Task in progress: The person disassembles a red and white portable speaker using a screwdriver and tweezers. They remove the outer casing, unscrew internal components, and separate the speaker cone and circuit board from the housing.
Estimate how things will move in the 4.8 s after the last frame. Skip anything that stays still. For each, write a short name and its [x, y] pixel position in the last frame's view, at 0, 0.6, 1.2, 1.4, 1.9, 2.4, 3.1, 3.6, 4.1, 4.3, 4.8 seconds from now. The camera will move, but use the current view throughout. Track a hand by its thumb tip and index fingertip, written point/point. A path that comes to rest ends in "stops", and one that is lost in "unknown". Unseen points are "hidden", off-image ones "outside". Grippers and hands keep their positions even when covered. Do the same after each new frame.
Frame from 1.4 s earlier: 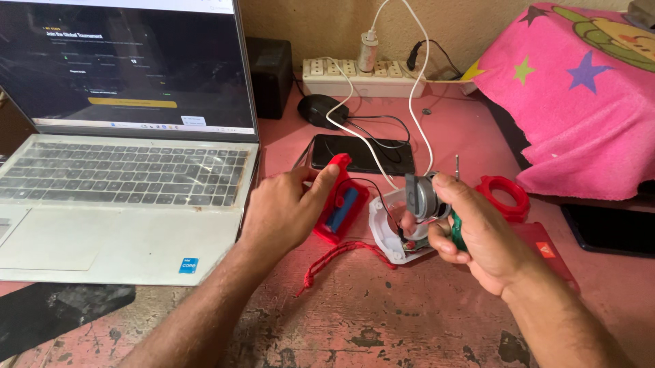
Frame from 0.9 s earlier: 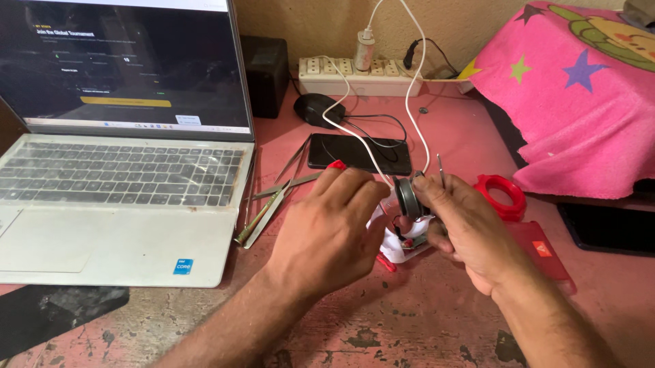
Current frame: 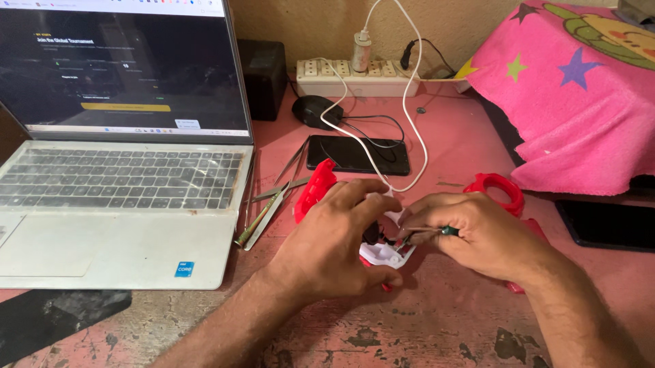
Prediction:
green-handled screwdriver: [442, 231] [444, 234] [405, 262] [405, 260] [437, 240] [414, 224] [491, 153] [466, 172] [411, 222] [412, 222] [403, 211]
round speaker driver: [372, 232] [361, 224] [353, 230] [356, 235] [356, 234] [309, 188] [307, 193] [307, 190] [301, 183] [319, 196] [332, 242]
white plastic speaker housing: [389, 237] [391, 228] [379, 220] [383, 222] [385, 223] [386, 235] [465, 162] [452, 182] [467, 185] stops
green circuit board: [403, 245] [401, 249] [386, 248] [388, 247] [389, 239] [353, 166] [352, 177] [347, 175] [343, 165] [358, 187] [404, 234]
red speaker casing with blue battery: [315, 190] [315, 190] [315, 190] [315, 190] [315, 190] [331, 214] [333, 224] [334, 222] [331, 218] [349, 224] [317, 191]
left hand: [391, 275]/[392, 215] [394, 288]/[397, 234] [375, 282]/[372, 200] [381, 279]/[378, 211] [378, 284]/[382, 219] [350, 184]/[347, 201] [349, 194]/[333, 214] [347, 186]/[338, 209] [342, 173]/[336, 195] [363, 200]/[346, 219] [348, 279]/[341, 232]
right hand: [426, 241]/[402, 229] [418, 249]/[410, 231] [413, 254]/[400, 236] [419, 250]/[401, 235] [402, 240]/[395, 218] [399, 296]/[380, 174] [438, 198]/[484, 145] [423, 209]/[489, 167] [400, 232]/[399, 192] [397, 225]/[393, 191] [401, 254]/[386, 218]

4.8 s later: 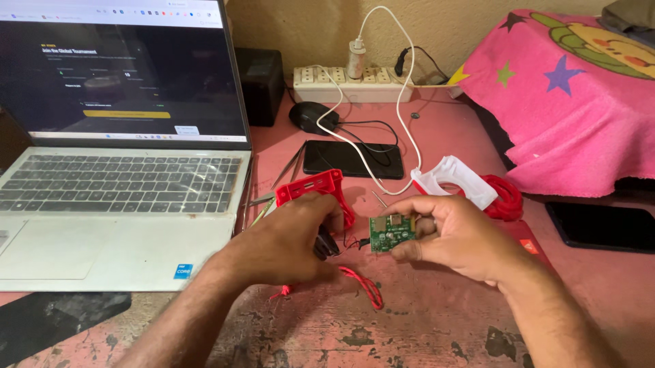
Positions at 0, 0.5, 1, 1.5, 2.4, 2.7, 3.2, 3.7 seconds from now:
green circuit board: [392, 232] [403, 240] [395, 232] [377, 207] [372, 217] [375, 218] [371, 218] [378, 218]
left hand: [341, 277]/[334, 231] [331, 264]/[332, 222] [367, 254]/[362, 210] [368, 236]/[368, 216] [367, 236]/[368, 232] [366, 234]/[367, 230] [365, 232]/[364, 229] [370, 231]/[370, 222]
right hand: [392, 253]/[379, 218] [416, 246]/[401, 237] [410, 231]/[404, 229] [376, 247]/[369, 180] [377, 250]/[358, 192] [376, 252]/[359, 192] [374, 249]/[356, 200] [376, 247]/[365, 203]

